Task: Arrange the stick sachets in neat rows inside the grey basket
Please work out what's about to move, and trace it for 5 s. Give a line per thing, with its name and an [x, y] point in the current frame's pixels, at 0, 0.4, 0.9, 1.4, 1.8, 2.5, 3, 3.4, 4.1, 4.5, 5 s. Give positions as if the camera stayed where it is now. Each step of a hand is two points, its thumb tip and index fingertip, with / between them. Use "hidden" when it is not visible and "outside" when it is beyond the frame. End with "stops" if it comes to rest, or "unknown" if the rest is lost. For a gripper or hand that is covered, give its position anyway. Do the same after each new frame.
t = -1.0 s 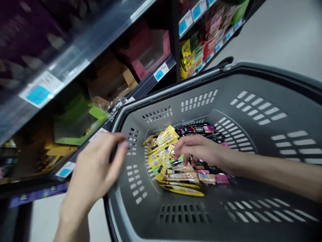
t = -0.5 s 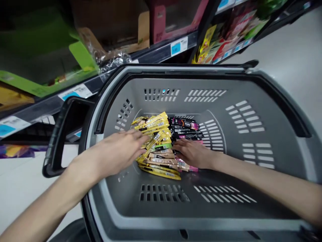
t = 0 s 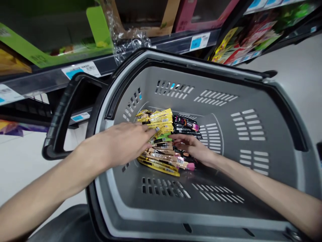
green stick sachet: [162, 140] [162, 141] [171, 147] [171, 147] [175, 148] [179, 150] [175, 147] [177, 145] [206, 127] [191, 131] [191, 123]
left hand: [150, 144]/[152, 137] [150, 145]/[152, 138] [158, 149]/[175, 135] [179, 151]/[179, 152] [173, 150]/[174, 148] [166, 148]/[173, 145] [169, 152]/[181, 150] [170, 153]/[181, 150] [166, 137]/[180, 133] [169, 143]/[177, 136] [170, 136]/[158, 132]
right hand: [175, 144]/[167, 139] [177, 146]/[169, 147] [192, 120]/[193, 123] [194, 130]/[190, 127] [188, 147]/[184, 143] [187, 148]/[183, 142] [188, 147]/[183, 140] [189, 145]/[184, 140] [202, 134]/[198, 123] [202, 126]/[195, 130] [201, 126]/[199, 123]

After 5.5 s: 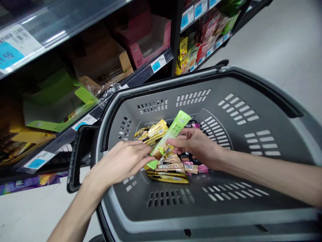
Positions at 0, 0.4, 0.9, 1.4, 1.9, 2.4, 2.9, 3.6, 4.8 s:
green stick sachet: [169, 139] [168, 139] [168, 139] [169, 139] [172, 130] [173, 141] [66, 102] hidden hidden
left hand: [155, 160]/[145, 161] [155, 160]/[144, 162] [154, 158]/[145, 161] [156, 160]/[146, 161] [158, 162]/[157, 146] [156, 153]/[152, 150] [55, 112]/[55, 110] [75, 110]/[69, 110] [137, 157]/[144, 156]
right hand: [168, 144]/[168, 141] [167, 146]/[170, 144] [167, 144]/[171, 143] [166, 143]/[173, 143] [167, 137]/[167, 141] [161, 154]/[163, 154] unknown

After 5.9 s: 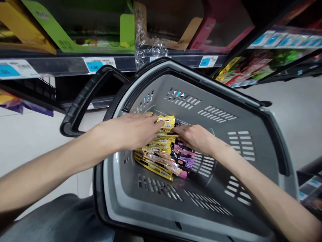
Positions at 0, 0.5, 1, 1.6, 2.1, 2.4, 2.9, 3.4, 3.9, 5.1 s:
yellow stick sachet: hidden [180, 139] [198, 115] [183, 108] [183, 104] [184, 107] [183, 102] [172, 111] [173, 117] [175, 125]
yellow stick sachet: hidden hidden [180, 145] [202, 121] [188, 128] [188, 121] [185, 126] [186, 126] [183, 130] [181, 140]
left hand: [156, 135]/[158, 130] [176, 156]/[186, 121] [181, 132]/[180, 122] [186, 129]/[177, 121] [183, 129]/[173, 116] [182, 116]/[173, 114] [178, 111]/[172, 108] [179, 122]/[168, 125] [184, 132]/[175, 125] [178, 142]/[166, 136]
right hand: [180, 136]/[173, 137] [205, 133]/[186, 133] [205, 122]/[210, 115] [224, 104]/[227, 109] [204, 113]/[199, 106] [202, 113]/[198, 103] [202, 111]/[196, 105] [202, 115]/[195, 104] [204, 114]/[193, 102] [205, 113]/[202, 115]

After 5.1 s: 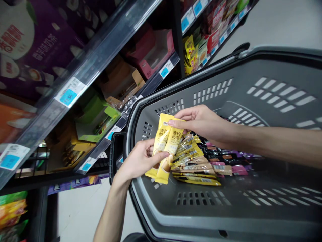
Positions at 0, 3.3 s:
yellow stick sachet: [159, 145] [152, 147]
yellow stick sachet: [170, 151] [175, 133]
left hand: [171, 153]/[167, 152] [149, 135]/[151, 136]
right hand: [167, 125]/[167, 127] [171, 116]/[173, 128]

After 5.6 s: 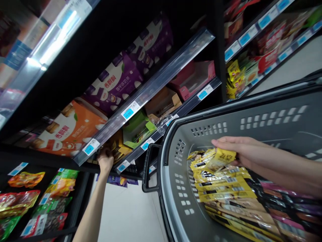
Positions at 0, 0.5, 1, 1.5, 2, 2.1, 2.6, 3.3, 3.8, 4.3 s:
yellow stick sachet: [215, 160] [217, 153] [235, 147] [252, 150] [221, 142] [220, 142] [219, 146] [224, 147] [226, 159] [222, 141]
left hand: [113, 148]/[110, 146] [119, 149]/[118, 150] unknown
right hand: [210, 140]/[223, 151] [215, 138]/[218, 145] [222, 124]/[235, 134] [246, 116]/[256, 126] [222, 156]/[215, 148] [220, 157]/[214, 148] [216, 156]/[215, 152] [218, 157]/[218, 153] [217, 138]/[223, 155] [218, 145]/[217, 140]

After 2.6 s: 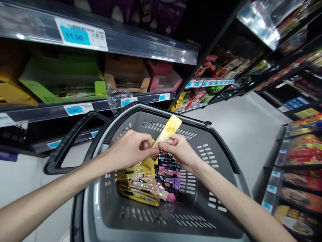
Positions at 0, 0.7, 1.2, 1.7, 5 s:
yellow stick sachet: [162, 139] [164, 141] [161, 149] [165, 136] hidden
left hand: [158, 150]/[148, 154] [160, 151]/[149, 156] [163, 155]/[147, 160] [156, 158]/[145, 156] [134, 156]/[136, 149]
right hand: [158, 146]/[157, 143] [158, 147]/[158, 144] [165, 133]/[160, 146] [163, 138]/[161, 134] [156, 155]/[153, 151]

